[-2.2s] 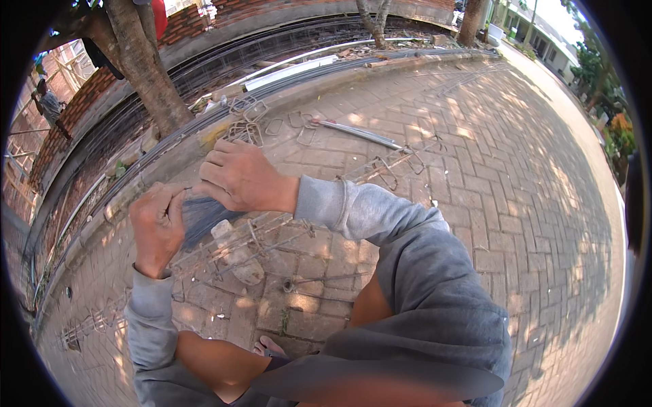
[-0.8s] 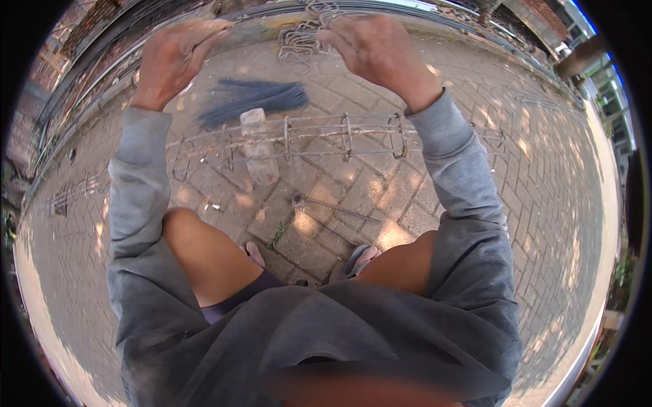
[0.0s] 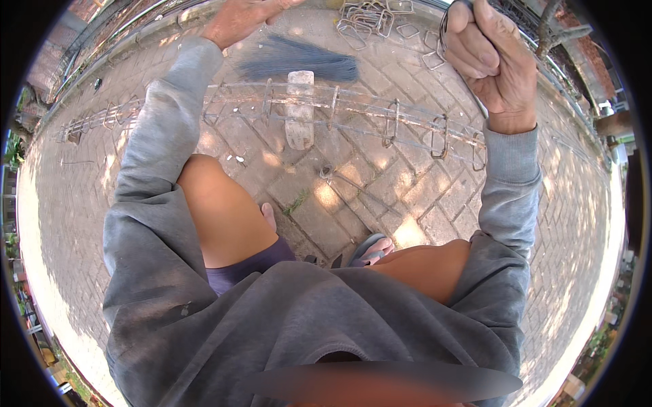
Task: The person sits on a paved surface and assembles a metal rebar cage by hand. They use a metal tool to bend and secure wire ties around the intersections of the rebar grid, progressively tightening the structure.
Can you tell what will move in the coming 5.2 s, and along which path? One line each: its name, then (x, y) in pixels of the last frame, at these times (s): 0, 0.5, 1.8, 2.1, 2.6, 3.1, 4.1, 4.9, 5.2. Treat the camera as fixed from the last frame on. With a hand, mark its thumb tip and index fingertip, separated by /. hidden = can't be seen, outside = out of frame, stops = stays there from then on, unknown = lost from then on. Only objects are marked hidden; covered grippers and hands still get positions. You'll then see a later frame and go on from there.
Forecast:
looped length of tie wire: (446, 31) (450, 57) (452, 82) (407, 99) (364, 107) (360, 135) (347, 102) (341, 98) (339, 96)
left hand: (306, 5)/(311, 1) (352, 32)/(355, 24) (381, 55)/(388, 43) (341, 111)/(337, 110) (343, 109)/(347, 104) (331, 92)/(320, 92) (342, 87)/(336, 88) (331, 87)/(337, 81) (337, 86)/(339, 80)
right hand: (429, 24)/(420, 25) (389, 52)/(387, 43) (468, 103)/(460, 91) (433, 113)/(418, 101) (383, 119)/(371, 110) (346, 107)/(343, 105) (347, 107)/(346, 114) (345, 101)/(353, 113) (340, 97)/(348, 109)

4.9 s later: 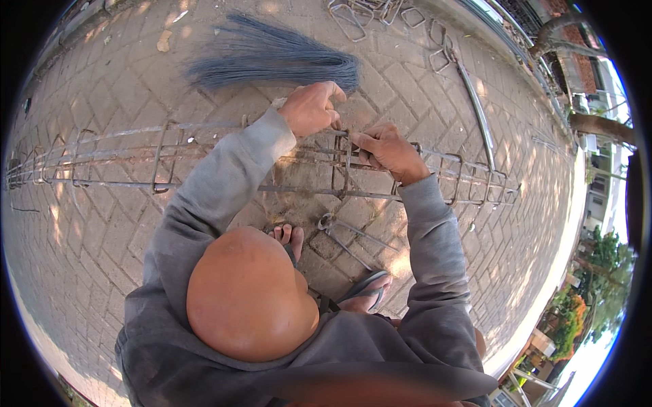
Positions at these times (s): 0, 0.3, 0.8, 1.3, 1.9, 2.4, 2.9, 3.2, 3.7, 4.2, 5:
looped length of tie wire: (346, 133) (345, 133) (347, 126) (352, 128) (341, 132) (344, 135) (338, 130) (327, 126) (327, 125) (353, 126) (373, 133)
left hand: (333, 115)/(338, 102) (343, 117)/(346, 108) (355, 110)/(356, 104) (364, 125)/(364, 119) (339, 130)/(340, 131) (333, 140)/(319, 143) (327, 137)/(311, 134) (317, 133)/(303, 130) (314, 134)/(302, 130) (332, 118)/(334, 111) (336, 129)/(325, 94)
right hand: (352, 139)/(362, 156) (348, 135)/(357, 152) (345, 136)/(359, 154) (348, 140)/(352, 147) (342, 137)/(351, 146) (344, 128)/(359, 145) (333, 127)/(346, 138) (322, 121)/(334, 132) (321, 121)/(329, 129) (369, 135)/(369, 131) (392, 138)/(390, 134)

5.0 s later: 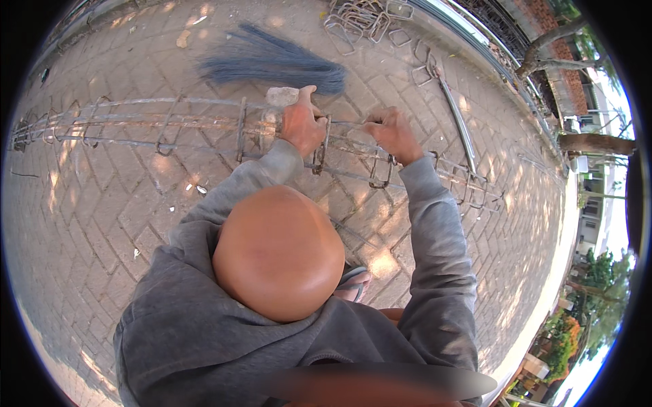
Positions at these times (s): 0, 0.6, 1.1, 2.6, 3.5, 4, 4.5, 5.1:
long-handled steel pincers: hidden hidden hidden (347, 233) (361, 81) (350, 83) (346, 79) (353, 81)
looped length of tie wire: (351, 124) (341, 116) (338, 114) (375, 123) (397, 136) (395, 139) stops
long rebar cage: (285, 137) (288, 136) (284, 133) (292, 149) stops
left hand: (319, 119)/(312, 89) (332, 124)/(322, 88) (326, 120)/(299, 75) (314, 132)/(327, 113) (311, 121)/(323, 119) stops
right hand: (368, 128)/(367, 127) (344, 115)/(339, 111) (349, 104)/(348, 103) (348, 243)/(350, 234) (434, 73)/(391, 56) (421, 71)/(376, 57) (404, 66)/(360, 54) (402, 58)/(365, 58)

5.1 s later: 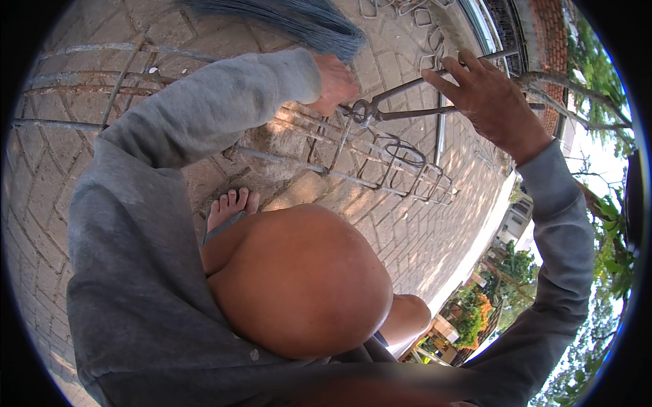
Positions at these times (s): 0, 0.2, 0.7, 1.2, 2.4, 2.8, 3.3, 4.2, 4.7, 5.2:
long-handled steel pincers: (413, 101) (411, 101) (407, 142) (398, 156) (442, 148) (468, 113) (470, 115) (398, 130) (419, 127) (409, 134)
looped length of tie wire: (400, 151) (401, 151) (367, 178) (344, 167) (406, 175) (406, 175) hidden hidden hidden hidden
left hand: (321, 97)/(326, 95) (321, 99)/(329, 96) (315, 96)/(317, 94) (311, 89)/(313, 86) (440, 169)/(452, 158) (481, 129)/(474, 117) (464, 150)/(466, 131) (462, 162)/(470, 137) (347, 82)/(379, 76) (300, 81)/(306, 69)
right hand: (461, 89)/(426, 68) (463, 91)/(430, 71) (441, 193)/(442, 176) (425, 197)/(429, 176) (460, 165)/(471, 162) (480, 96)/(484, 91) (478, 103)/(479, 96) (464, 145)/(485, 131) (445, 135)/(451, 141) (452, 136)/(448, 125)

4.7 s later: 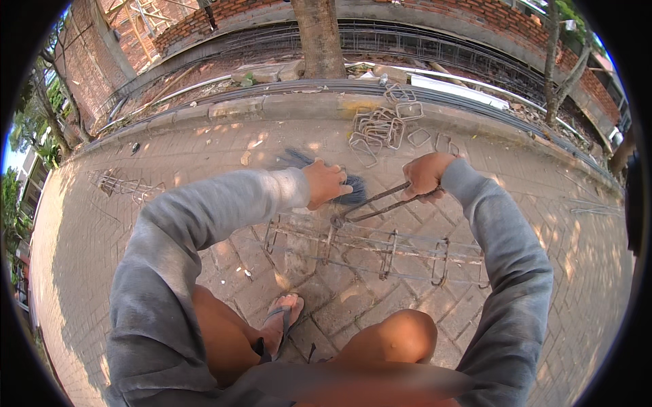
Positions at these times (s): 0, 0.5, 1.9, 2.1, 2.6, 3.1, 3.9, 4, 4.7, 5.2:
long-handled steel pincers: (375, 203) (368, 212) (368, 209) (373, 216) (379, 206) (376, 214) (377, 199) (374, 198) (381, 205) (375, 214)
long rebar cage: (304, 240) (304, 240) (280, 238) (281, 242) (294, 234) stops
left hand: (320, 202)/(343, 191) (308, 214)/(316, 209) (322, 195)/(333, 202) (324, 195)/(335, 204) (339, 197)/(356, 185) (345, 298)/(352, 255) (273, 316)/(278, 314) (274, 319)/(279, 316) (271, 310)/(277, 303) (267, 283)/(274, 277)
right hand: (403, 196)/(422, 199) (409, 193)/(404, 189) (403, 173)/(398, 164) (406, 192)/(407, 179) (429, 201)/(435, 192) (409, 205)/(408, 178) (407, 174)/(410, 166) (404, 183)/(412, 169) (420, 189)/(417, 173) (408, 220)/(425, 213)

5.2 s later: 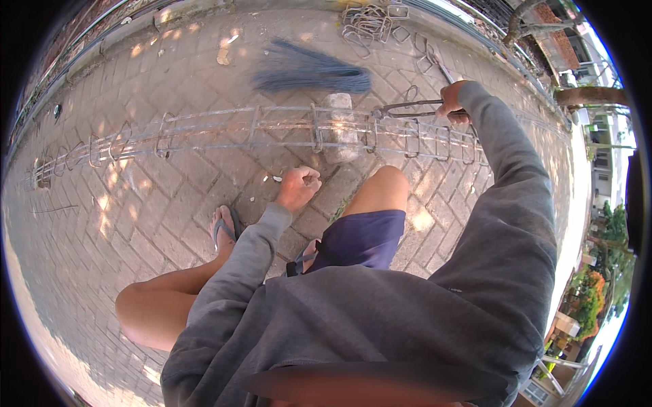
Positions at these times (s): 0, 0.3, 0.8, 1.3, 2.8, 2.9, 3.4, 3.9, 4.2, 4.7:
long-handled steel pincers: (410, 109) (406, 107) (400, 102) (409, 124) (391, 101) (398, 103) (425, 133) (410, 144) (408, 127) (391, 116)
left hand: (319, 183)/(318, 175) (323, 174)/(321, 167) (345, 185)/(342, 179) (326, 150)/(314, 132) (339, 180)/(336, 170) (336, 193)/(333, 184) (336, 185)/(334, 175) (281, 146)/(278, 99) (274, 149)/(281, 105) (274, 148)/(282, 105)
right hand: (441, 118)/(452, 114) (446, 118)/(436, 100) (426, 104)/(429, 89) (435, 142)/(439, 146) (413, 85)/(413, 85) (419, 99)/(418, 94) (443, 146)/(443, 144) (409, 169)/(420, 160) (392, 129)/(399, 117) (385, 113)/(387, 113)

